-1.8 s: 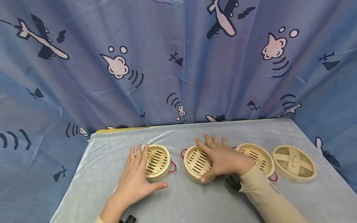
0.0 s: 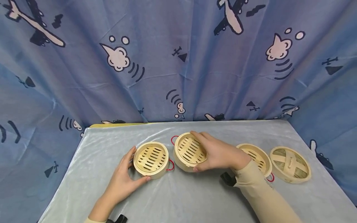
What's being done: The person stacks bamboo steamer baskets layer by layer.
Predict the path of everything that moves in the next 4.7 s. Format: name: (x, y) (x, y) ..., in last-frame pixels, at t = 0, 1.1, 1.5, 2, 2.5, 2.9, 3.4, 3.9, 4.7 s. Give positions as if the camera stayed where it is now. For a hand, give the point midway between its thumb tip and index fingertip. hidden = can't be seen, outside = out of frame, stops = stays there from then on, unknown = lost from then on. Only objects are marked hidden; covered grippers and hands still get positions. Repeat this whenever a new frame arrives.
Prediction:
bamboo steamer basket with red handles: (191, 152) (167, 151) (165, 151) (161, 151) (156, 151) (152, 152) stops
right hand: (197, 149) (176, 149) (175, 148) (170, 149) (166, 149) (162, 150) (159, 151) (159, 151) (162, 150)

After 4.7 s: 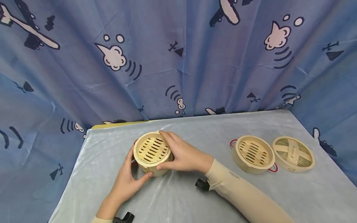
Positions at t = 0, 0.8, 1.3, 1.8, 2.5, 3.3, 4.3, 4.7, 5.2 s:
bamboo steamer basket with red handles: (254, 154) (254, 154) (254, 154) (254, 154) (254, 154) (254, 154) (252, 154) (250, 152) (243, 150)
right hand: (164, 148) (193, 145) (218, 141) (239, 141) (256, 147) (263, 153) (260, 153) (259, 151) (252, 148)

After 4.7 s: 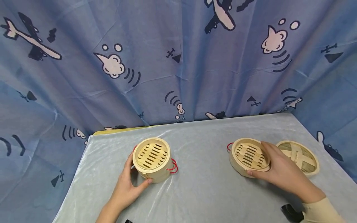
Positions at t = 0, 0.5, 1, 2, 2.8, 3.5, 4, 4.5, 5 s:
bamboo steamer basket with red handles: (250, 157) (243, 155) (238, 154) (220, 150) (196, 149) (179, 148) (170, 150) (162, 150) (156, 148)
right hand: (260, 155) (252, 153) (247, 152) (228, 148) (204, 148) (187, 147) (178, 148) (170, 147) (164, 146)

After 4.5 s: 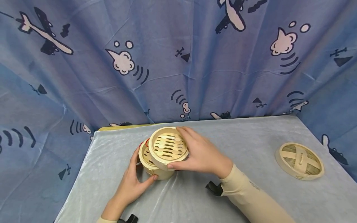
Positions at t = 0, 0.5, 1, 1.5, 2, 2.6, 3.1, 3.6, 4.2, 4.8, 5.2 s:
bamboo steamer basket with red handles: (168, 147) (163, 146) (158, 145) stops
right hand: (177, 145) (172, 144) (168, 143) (164, 143) (164, 143) (182, 138) (204, 137) (224, 137) (247, 141) (268, 144) (282, 148)

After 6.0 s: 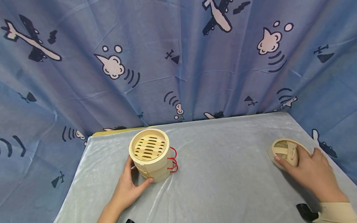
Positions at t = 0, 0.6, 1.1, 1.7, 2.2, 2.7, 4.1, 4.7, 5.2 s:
woven bamboo steamer lid: (291, 155) (290, 155) (285, 152) (264, 146) (244, 142) (232, 140) (191, 130) (182, 132) (170, 136)
right hand: (294, 153) (292, 154) (287, 151) (266, 146) (247, 143) (235, 142) (196, 133) (188, 135) (176, 138)

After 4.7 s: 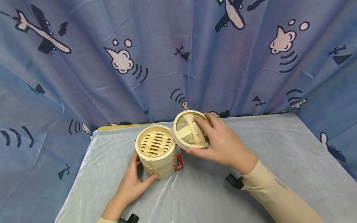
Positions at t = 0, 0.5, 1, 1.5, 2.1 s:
woven bamboo steamer lid: (192, 130) (180, 134) (168, 135) (162, 137) (154, 137)
right hand: (196, 134) (184, 136) (174, 138) (168, 139) (160, 140)

